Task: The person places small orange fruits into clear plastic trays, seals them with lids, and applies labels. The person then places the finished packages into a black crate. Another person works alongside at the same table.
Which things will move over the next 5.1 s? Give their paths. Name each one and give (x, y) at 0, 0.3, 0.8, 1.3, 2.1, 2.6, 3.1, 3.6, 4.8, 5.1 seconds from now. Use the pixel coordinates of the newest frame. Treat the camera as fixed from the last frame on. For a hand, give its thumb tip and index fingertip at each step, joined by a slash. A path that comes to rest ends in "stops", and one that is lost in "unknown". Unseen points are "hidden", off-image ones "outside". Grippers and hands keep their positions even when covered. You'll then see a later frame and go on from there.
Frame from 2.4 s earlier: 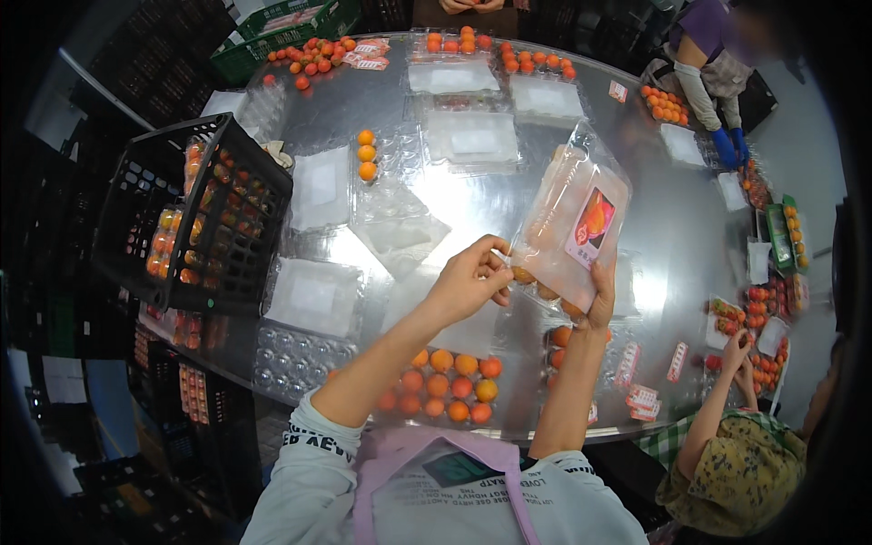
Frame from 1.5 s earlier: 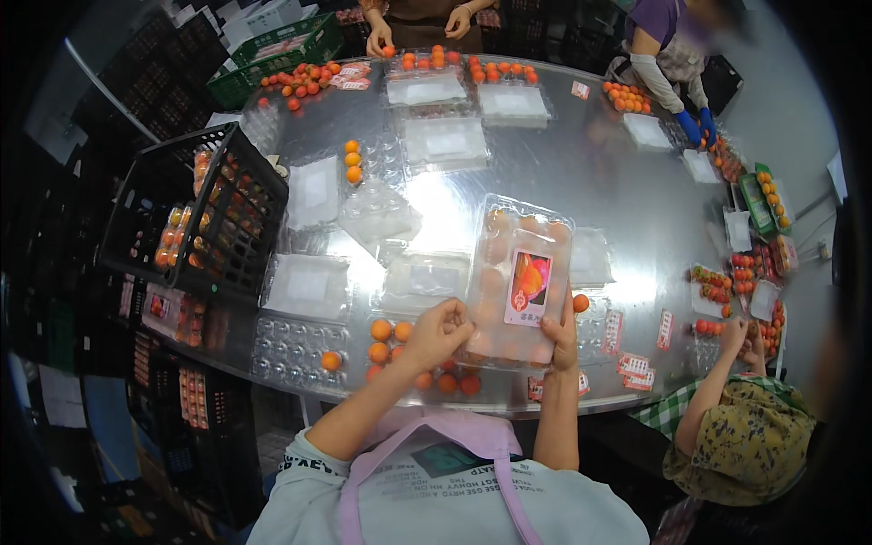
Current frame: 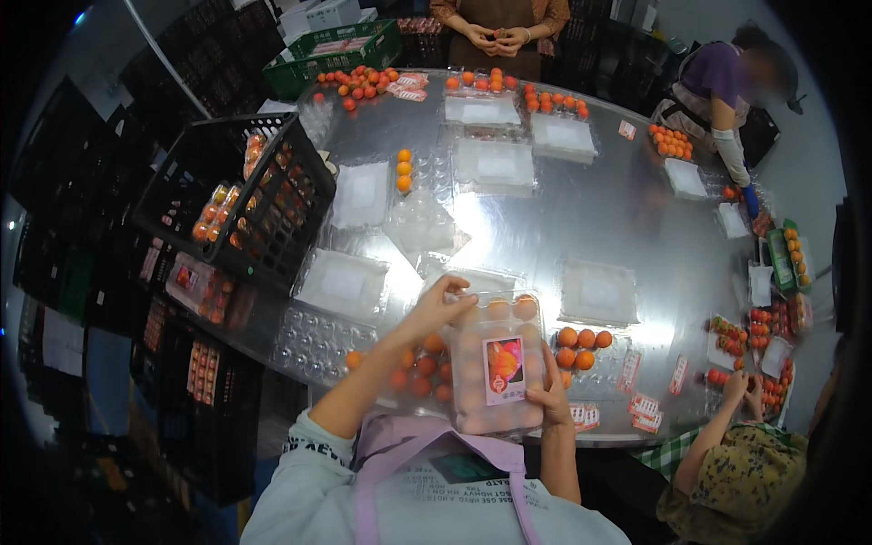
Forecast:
labeled clear clamshell of fruit: (497, 364) (530, 337) (521, 330) (523, 276) (523, 232) (509, 189) (496, 172) stops
yellow-orange fruit with green calyx: (493, 381) (493, 381) (493, 381) (493, 381) (493, 381) (493, 381) (493, 381) (493, 379) (401, 279) (403, 213)
left hand: (473, 303)/(468, 295) (476, 373)/(476, 363) (470, 370)/(474, 371) (470, 345)/(476, 343) (463, 199)/(473, 183) (465, 166)/(473, 160) (412, 263)/(422, 248) (333, 371)/(333, 361) (255, 364)/(253, 368) (252, 372)/(255, 377)
right hand: (526, 394)/(537, 341) (540, 371)/(563, 334) (528, 360)/(557, 338) (537, 293)/(558, 282) (525, 260)/(540, 257) (500, 212)/(506, 211) (511, 315)/(512, 307) (493, 388)/(510, 375) (422, 272)/(414, 267) (411, 217)/(419, 206)

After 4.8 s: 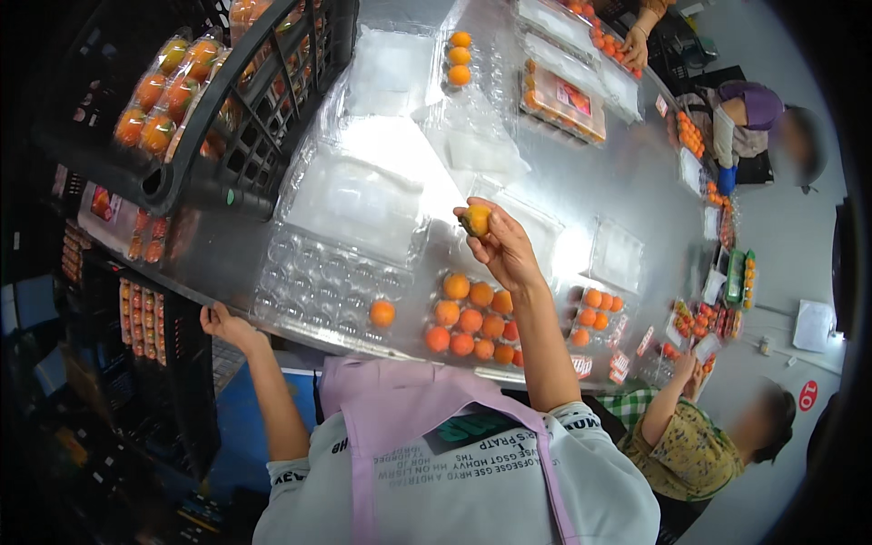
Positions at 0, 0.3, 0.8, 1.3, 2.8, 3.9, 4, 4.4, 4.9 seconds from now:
yellow-orange fruit with green calyx: (476, 219) (478, 124) (458, 90) stops
small orange fruit: (455, 286) (455, 286) (455, 286) (455, 286) (457, 283) (443, 345) (442, 343) (418, 348) (384, 367)
left hand: (212, 302)/(207, 304) (208, 311)/(209, 313) (207, 316)/(210, 316) (207, 316)/(210, 314) (203, 291)/(208, 295) (437, 341)/(449, 332) (440, 352)/(449, 328) (428, 364)/(423, 332) (378, 351)/(392, 347)
right hand: (495, 212)/(472, 196) (481, 130)/(481, 114) (456, 102)/(471, 81) (459, 106)/(469, 89) (459, 290)/(478, 275) (448, 366)/(458, 333) (460, 362)/(474, 329) (488, 349)/(488, 334) (535, 329)/(532, 319)

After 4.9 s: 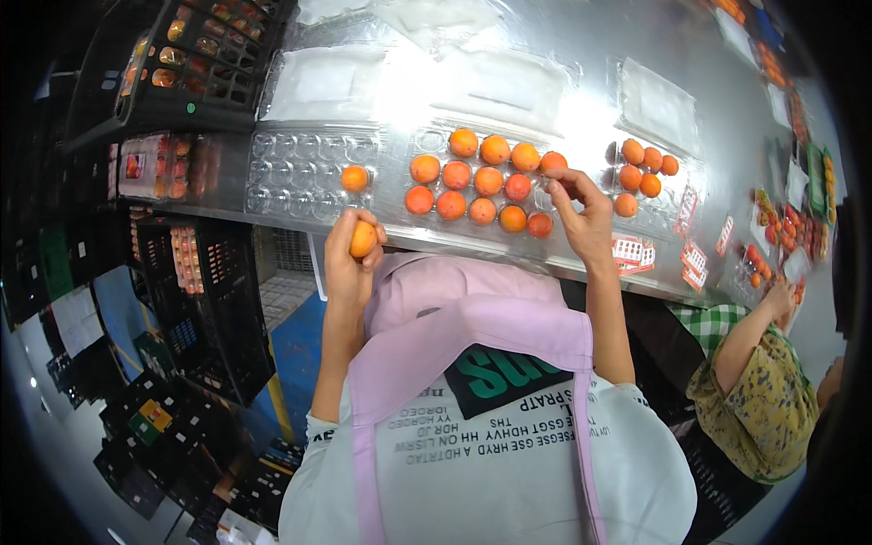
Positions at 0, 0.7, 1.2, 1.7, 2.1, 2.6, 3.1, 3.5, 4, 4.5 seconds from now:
small orange fruit: (362, 238) hidden hidden (359, 173) stops
small red-orange fruit: (540, 225) (540, 225) (540, 225) (540, 225) (556, 226) (565, 232) (560, 226) (540, 229) (539, 212) (540, 216)
left hand: (347, 217)/(366, 213) (356, 154)/(346, 131) (354, 157)/(342, 135) (398, 172)/(396, 148) (407, 173)/(410, 144) (417, 168)/(411, 145) (538, 207)/(544, 229) (520, 204)/(533, 240) (537, 230)/(525, 191) (533, 239)/(530, 195)
right hand: (551, 186)/(548, 174) (575, 196)/(574, 187) (556, 193)/(572, 175) (578, 219)/(580, 217) (555, 232)/(564, 210) (560, 243)/(567, 217) (566, 233)/(565, 205) (545, 218)/(541, 208) (555, 217)/(548, 199) (542, 235)/(545, 201)

